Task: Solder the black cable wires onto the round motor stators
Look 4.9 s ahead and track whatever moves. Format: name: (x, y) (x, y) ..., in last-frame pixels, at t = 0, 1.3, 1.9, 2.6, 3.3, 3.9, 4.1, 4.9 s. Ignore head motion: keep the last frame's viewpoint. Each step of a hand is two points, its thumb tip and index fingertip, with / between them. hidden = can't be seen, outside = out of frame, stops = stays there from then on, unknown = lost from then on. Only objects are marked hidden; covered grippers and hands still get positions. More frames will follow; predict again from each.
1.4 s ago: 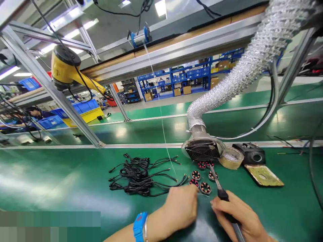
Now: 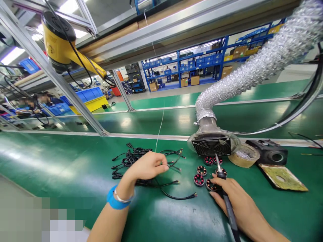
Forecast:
soldering iron: (227, 200) (228, 218) (229, 219) (237, 215) (239, 215) (240, 213) (236, 215) (231, 215)
round stator with copper coils: (211, 185) (214, 213) (215, 213) (221, 208) stops
bundled black cable: (145, 182) (143, 191) (147, 189) (149, 189) (152, 191) stops
thin silver solder wire: (163, 114) (166, 109) (167, 116) (174, 113) (169, 110) (170, 112) stops
left hand: (166, 171)/(163, 174) (208, 204)/(205, 214) (208, 207)/(204, 215) (201, 207)/(201, 210) (213, 199)/(210, 209) (210, 198)/(208, 207) (210, 203)/(210, 212) (211, 203)/(208, 209)
right hand: (214, 192)/(211, 182) (218, 219)/(212, 207) (218, 219)/(215, 207) (225, 217)/(219, 200) (220, 210)/(221, 206) (221, 208)/(222, 199) (222, 209)/(217, 205) (222, 207)/(209, 198)

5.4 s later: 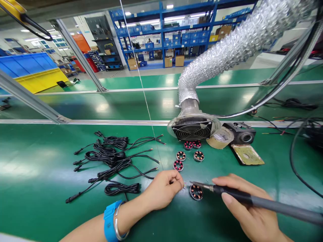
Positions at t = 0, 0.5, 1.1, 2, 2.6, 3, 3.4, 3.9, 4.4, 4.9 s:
soldering iron: (252, 200) (250, 197) (247, 207) (212, 201) (210, 207) (209, 202) (215, 199) (255, 209) (252, 211) (256, 213)
thin silver solder wire: (145, 96) (144, 99) (145, 101) (145, 100) (144, 99) (143, 100) (140, 101) stops
right hand: (223, 192)/(216, 184) (217, 189)/(212, 184) (217, 197)/(210, 191) (196, 189)/(189, 185) (197, 192)/(189, 190) (196, 193)/(188, 186) (201, 187)/(192, 179) (224, 200)/(214, 194) (223, 201)/(213, 198) (225, 203)/(216, 195)

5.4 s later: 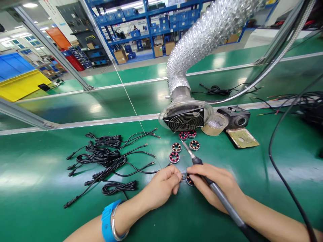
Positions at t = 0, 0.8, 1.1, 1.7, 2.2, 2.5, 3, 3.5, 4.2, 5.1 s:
soldering iron: (215, 188) (207, 198) (206, 195) (224, 190) (249, 195) (248, 197) (250, 203) (252, 201) (266, 172) (205, 191)
thin silver solder wire: (127, 95) (130, 94) (128, 94) (125, 95) (126, 97) (126, 97) (127, 97) (127, 97) (129, 94) (134, 95)
left hand: (183, 173)/(179, 182) (185, 177)/(179, 189) (182, 175)/(177, 185) (181, 172)/(178, 183) (182, 173)/(178, 184) (183, 174)/(179, 184) (183, 174)/(179, 185) (183, 174)/(179, 184) (177, 174)/(177, 180) (185, 183)/(184, 191)
right hand: (195, 176)/(188, 171) (194, 184)/(184, 182) (193, 185)/(184, 179) (205, 180)/(194, 168) (219, 187)/(209, 184) (220, 191)/(208, 188) (222, 195)/(210, 190) (222, 191)/(210, 182) (235, 152)/(232, 138) (193, 185)/(184, 183)

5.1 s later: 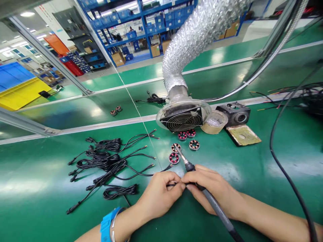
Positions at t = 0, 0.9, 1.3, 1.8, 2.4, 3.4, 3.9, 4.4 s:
soldering iron: (206, 193) (212, 181) (203, 186) (204, 187) (203, 186) (208, 181) (210, 179) (217, 184)
round stator with red coils: (174, 159) (186, 171) (187, 179) (188, 178) (188, 178) (193, 175) stops
bundled black cable: (106, 177) (106, 177) (106, 177) (106, 177) (106, 177) (110, 178) (112, 185) (121, 184)
thin silver solder wire: (130, 97) (148, 97) (134, 98) (129, 97) (133, 98) (151, 98) (132, 89) (138, 85)
left hand: (185, 185)/(185, 193) (172, 168)/(182, 164) (181, 175)/(177, 183) (179, 170)/(175, 181) (184, 179)/(179, 184) (154, 171)/(153, 174) (162, 178)/(160, 182) (189, 176)/(188, 188)
right hand: (194, 187)/(184, 185) (202, 177)/(192, 167) (195, 184)/(183, 175) (196, 184)/(185, 176) (194, 185)/(186, 176) (195, 179)/(189, 167) (199, 180)/(191, 165) (198, 183)/(196, 182)

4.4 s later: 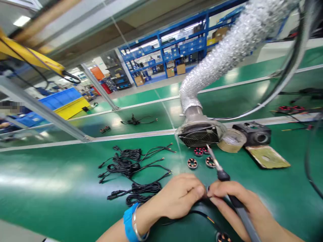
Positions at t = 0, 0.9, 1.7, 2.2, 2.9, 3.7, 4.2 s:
soldering iron: (237, 204) (229, 202) (233, 202) (242, 200) (269, 196) (265, 199) (267, 211)
thin silver solder wire: (164, 108) (148, 106) (152, 106) (150, 108) (154, 115) stops
left hand: (207, 190)/(206, 205) (201, 179)/(199, 187) (203, 187)/(200, 195) (200, 183)/(196, 191) (200, 182)/(198, 190) stops
right hand: (217, 201)/(215, 198) (211, 192)/(210, 189) (212, 188)/(206, 184) (222, 185)/(212, 175) (236, 187)/(229, 183) (234, 191)/(225, 186) (238, 201)/(225, 191)

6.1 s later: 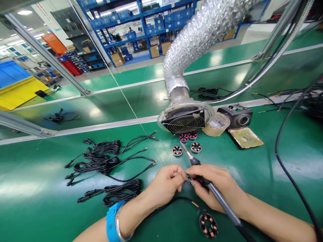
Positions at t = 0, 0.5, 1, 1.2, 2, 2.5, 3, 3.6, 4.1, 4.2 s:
soldering iron: (213, 189) (213, 184) (256, 185) (255, 179) (258, 189) (256, 190) (220, 194) (216, 195) (216, 184) (214, 184)
round stator with red coils: (194, 178) (196, 176) (197, 174) (197, 174) (197, 174) (197, 174) (195, 174) (194, 173) stops
right hand: (196, 180)/(187, 175) (197, 174)/(188, 169) (223, 177)/(211, 168) (224, 176)/(215, 175) (227, 183)/(217, 182) (222, 177)/(213, 164) (201, 179)/(192, 178) (200, 180)/(190, 179) (198, 173)/(190, 169) (196, 173)/(188, 168)

